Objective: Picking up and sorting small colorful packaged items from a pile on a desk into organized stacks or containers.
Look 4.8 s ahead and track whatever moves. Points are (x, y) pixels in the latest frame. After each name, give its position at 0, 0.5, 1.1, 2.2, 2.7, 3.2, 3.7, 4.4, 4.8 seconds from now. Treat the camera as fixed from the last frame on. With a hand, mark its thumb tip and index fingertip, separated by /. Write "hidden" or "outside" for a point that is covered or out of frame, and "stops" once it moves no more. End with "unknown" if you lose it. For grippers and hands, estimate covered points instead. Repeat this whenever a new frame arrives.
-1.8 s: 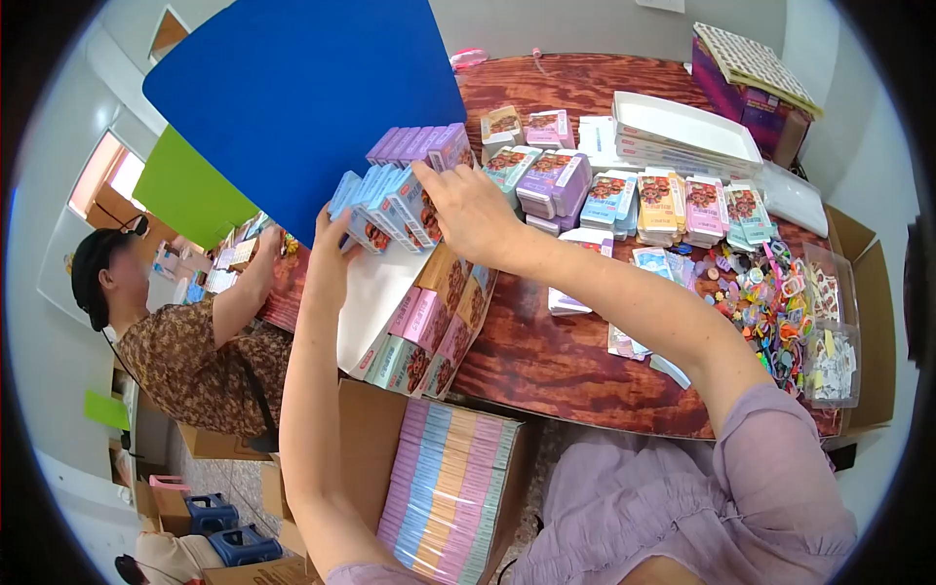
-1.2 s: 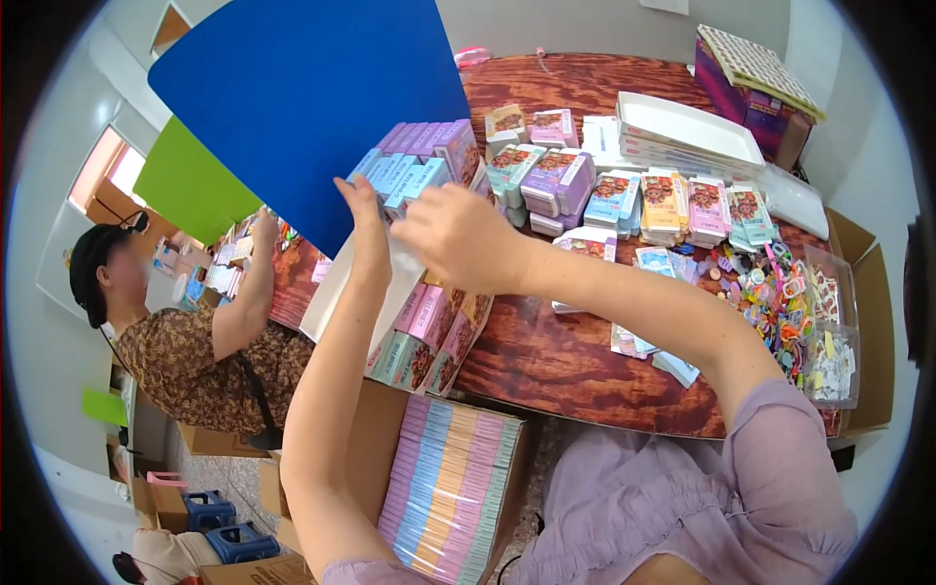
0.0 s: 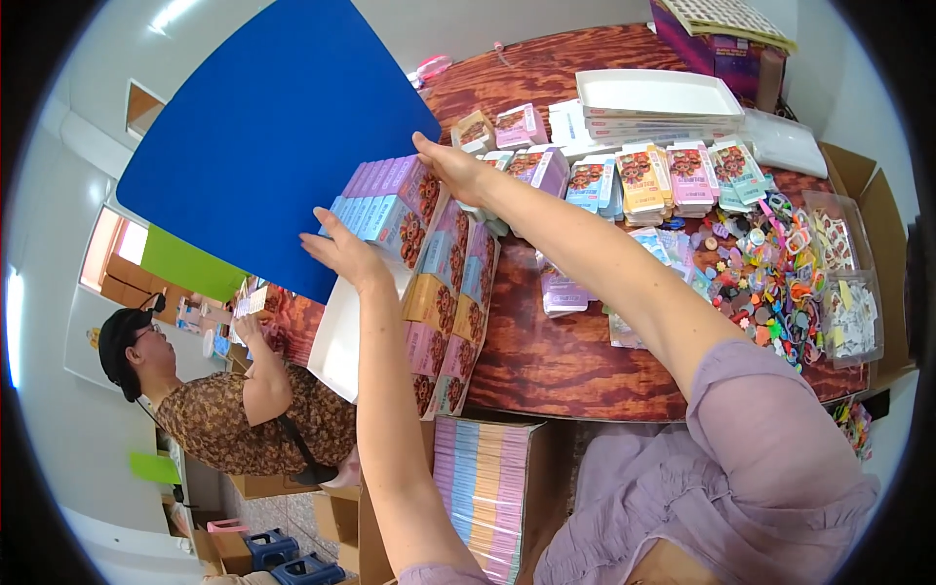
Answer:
bunch of flat yellow cartons: (643, 180) (643, 180) (643, 180) (638, 165) (640, 171) (637, 161) (620, 152) (672, 208) (677, 245)
left hand: (313, 217)/(308, 229) (350, 221)/(332, 206) (397, 219)/(363, 206) (641, 174)/(616, 165) (656, 192)/(610, 156) (645, 187)/(602, 148) (628, 172)/(588, 145) (674, 233)/(632, 188) (681, 270)/(640, 222)
right hand: (407, 138)/(402, 156) (386, 155)/(385, 172) (719, 166)/(717, 163) (782, 299)/(774, 286) (772, 307)/(765, 294) (768, 313)/(759, 303) (760, 317)/(753, 307) (681, 223)/(674, 205) (678, 251)/(666, 236)

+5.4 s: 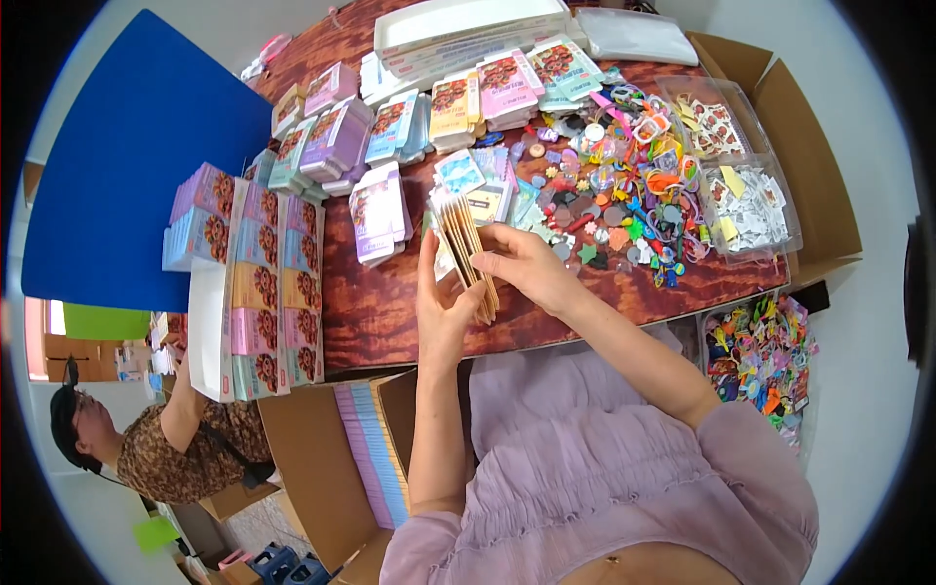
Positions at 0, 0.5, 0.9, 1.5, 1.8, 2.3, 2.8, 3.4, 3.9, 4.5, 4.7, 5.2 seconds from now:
bunch of flat yellow cartons: (464, 252) (440, 287) (427, 280) (410, 305) (398, 314) (407, 322) (417, 331) (416, 319) (411, 314) (425, 297) (417, 297) (428, 298)
flat yellow carton: hidden hidden (446, 280) (487, 105) (454, 99) (439, 110) (439, 110) (439, 110) (439, 110) hidden hidden hidden
flat yellow carton: hidden hidden hidden hidden hidden hidden hidden (436, 312) (440, 310) (439, 117) (446, 97) (443, 104)
left hand: (479, 285)/(427, 231) (471, 308)/(416, 257) (466, 308)/(414, 254) (444, 341)/(395, 293) (435, 340)/(386, 294) (440, 346)/(390, 302) unknown
right hand: (473, 257)/(462, 242) (457, 290)/(450, 278) (457, 281)/(447, 270) (506, 83)/(505, 70) (484, 63)/(490, 50) (426, 293)/(429, 287) (425, 316)/(431, 308) (429, 300)/(432, 303) (436, 299)/(437, 305) (462, 100)/(465, 104) (468, 75)/(473, 79) (466, 86)/(471, 81)

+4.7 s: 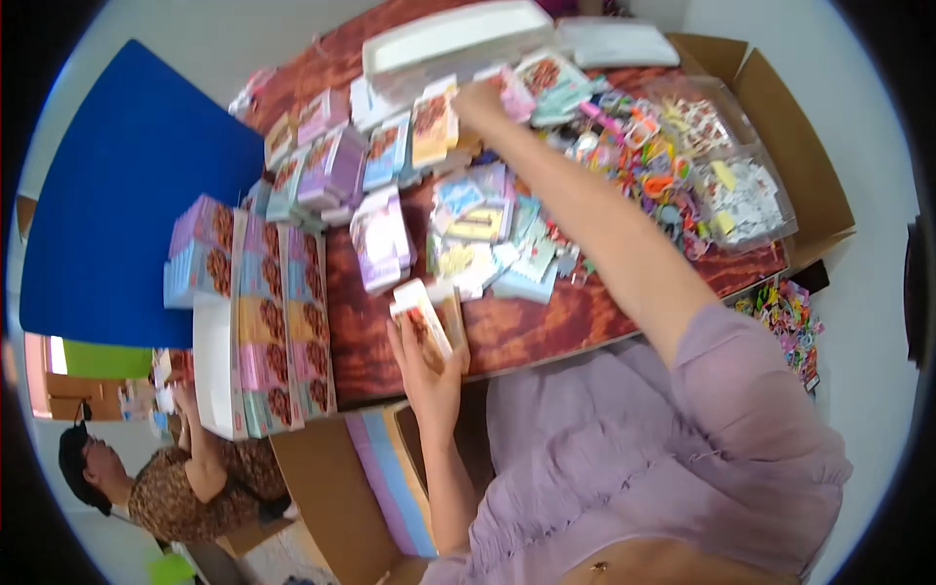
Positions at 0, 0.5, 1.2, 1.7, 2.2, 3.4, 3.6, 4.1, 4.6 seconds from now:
yellow printed carton: hidden hidden hidden hidden (481, 349) (553, 324) (564, 336) (563, 348) (561, 355)
left hand: (459, 352)/(404, 315) (458, 355)/(400, 319) (424, 360)/(361, 336) (433, 360)/(368, 335) (479, 375)/(438, 332) (531, 340)/(516, 306) (537, 351)/(524, 310) (542, 358)/(511, 308) (540, 359)/(522, 306)
right hand: (452, 99)/(458, 102) (452, 110)/(456, 104) (511, 227)/(507, 218) (513, 249)/(509, 243) (489, 330)/(473, 315) (563, 296)/(561, 287) (573, 305)/(574, 292) (558, 309)/(562, 307) (578, 336)/(569, 322)

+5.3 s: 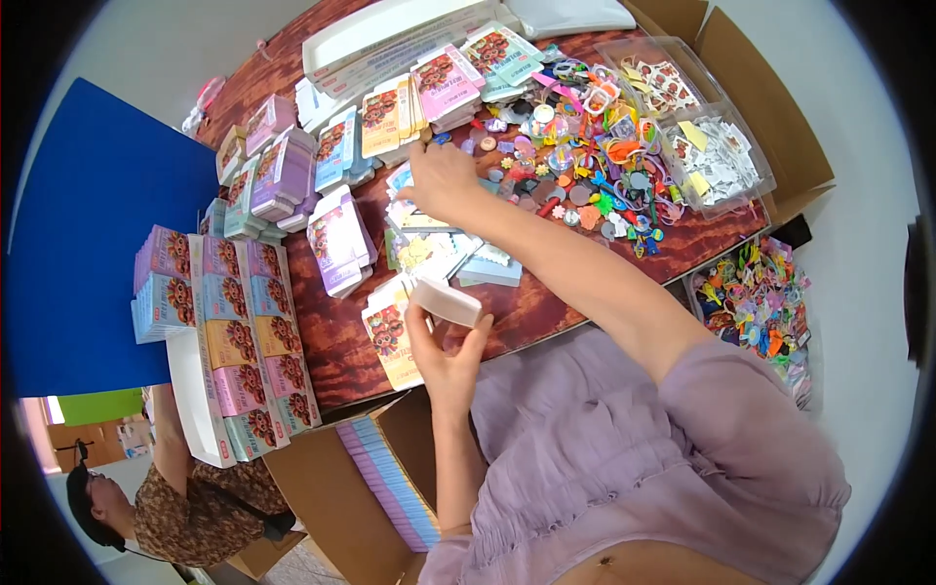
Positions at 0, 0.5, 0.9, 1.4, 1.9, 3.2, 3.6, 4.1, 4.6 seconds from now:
yellow printed carton: (446, 306) (457, 310) (473, 308) (466, 298) (484, 295) (600, 265) (581, 267) (541, 282) (552, 287)
blue and white patterned card: (404, 180) (469, 200) (504, 260) (493, 269) hidden hidden hidden hidden hidden
lavender plastic bracelet: hidden hidden hidden hidden hidden (579, 191) (612, 188) (632, 194) (604, 243)
left hand: (486, 319)/(425, 286) (483, 321)/(425, 298) (497, 316)/(444, 287) (495, 312)/(445, 283) (508, 314)/(460, 279) (608, 313)/(589, 239) (579, 299)/(552, 239) (554, 321)/(521, 261) (564, 315)/(527, 268)
right hand: (410, 187)/(424, 161) (479, 213)/(470, 176) (509, 247)/(500, 214) (507, 291)/(516, 281) (631, 190)/(635, 190) (602, 163)/(587, 166) (626, 163)/(615, 163) (624, 199)/(631, 196) (600, 204)/(600, 212)

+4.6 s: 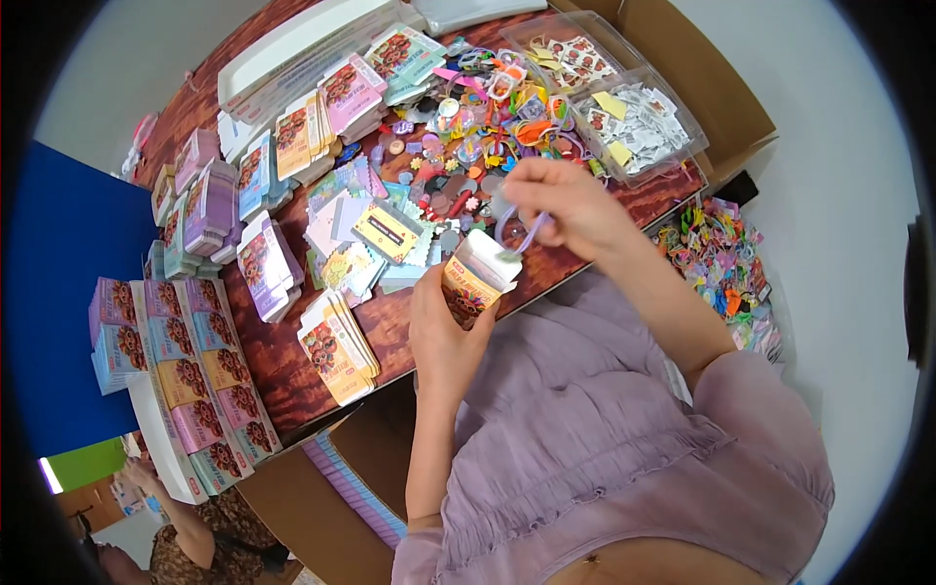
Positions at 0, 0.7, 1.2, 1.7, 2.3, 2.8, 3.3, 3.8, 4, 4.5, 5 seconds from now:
yellow printed carton: (475, 281) (455, 302) (458, 289) (489, 277) (491, 279) (489, 280) (487, 283) (486, 286) (485, 287) (489, 285) (498, 270)
lavender plastic bracelet: (519, 228) (468, 274) hidden hidden hidden hidden hidden hidden hidden hidden hidden
small yellow paper slip: (620, 154) (620, 154) (620, 154) (622, 141) (658, 139) (663, 134) (668, 129) (659, 144) (658, 145) (663, 144) (564, 225)
small white sticker: hidden hidden hidden hidden hidden hidden (657, 109) (655, 116) (654, 119) (651, 126) (531, 217)
left hand: (492, 307)/(446, 265) (477, 314)/(428, 279) (484, 308)/(435, 273) (506, 307)/(465, 258) (506, 311)/(469, 261) (500, 312)/(465, 258) (502, 315)/(463, 263) (503, 318)/(464, 265) (501, 318)/(462, 265) (503, 318)/(464, 265) (508, 298)/(466, 253)
right hand: (509, 189)/(511, 196) (473, 268)/(465, 257) (545, 198)/(545, 195) (626, 142)/(631, 139) (644, 125)/(649, 118) (637, 129)/(641, 125) (659, 107)/(660, 114) (650, 133)/(650, 123) (651, 134)/(653, 124) (653, 133)/(651, 120) (539, 200)/(537, 204)

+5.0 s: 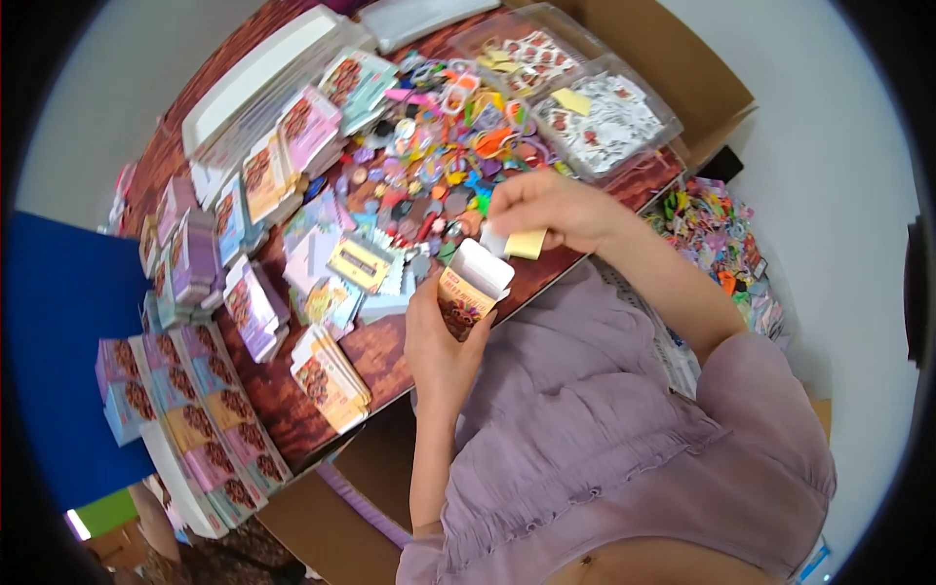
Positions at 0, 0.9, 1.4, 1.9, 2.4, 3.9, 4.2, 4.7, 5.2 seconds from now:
yellow printed carton: (469, 291) (416, 312) (445, 329) (457, 335) (451, 348) (453, 364) (453, 363) (310, 404) (277, 412)
flat yellow carton: (323, 383) (323, 383) (323, 383) (323, 383) (323, 383) (323, 383) (323, 383) (323, 383) (307, 394)
small yellow paper slip: (525, 243) (408, 316) hidden hidden hidden hidden hidden hidden hidden
left hand: (484, 317)/(435, 278) (451, 324)/(386, 314) (441, 341)/(398, 318) (449, 345)/(416, 316) (445, 353)/(400, 329) (444, 362)/(417, 323) (446, 358)/(416, 322) (287, 407)/(268, 391) (317, 409)/(283, 388)
right hand: (498, 219)/(498, 221) (440, 313)/(431, 286) (447, 315)/(430, 293) (464, 306)/(464, 281) (444, 324)/(442, 317) (471, 318)/(455, 322) (477, 333)/(457, 329) (385, 352)/(370, 337) (319, 385)/(305, 377)

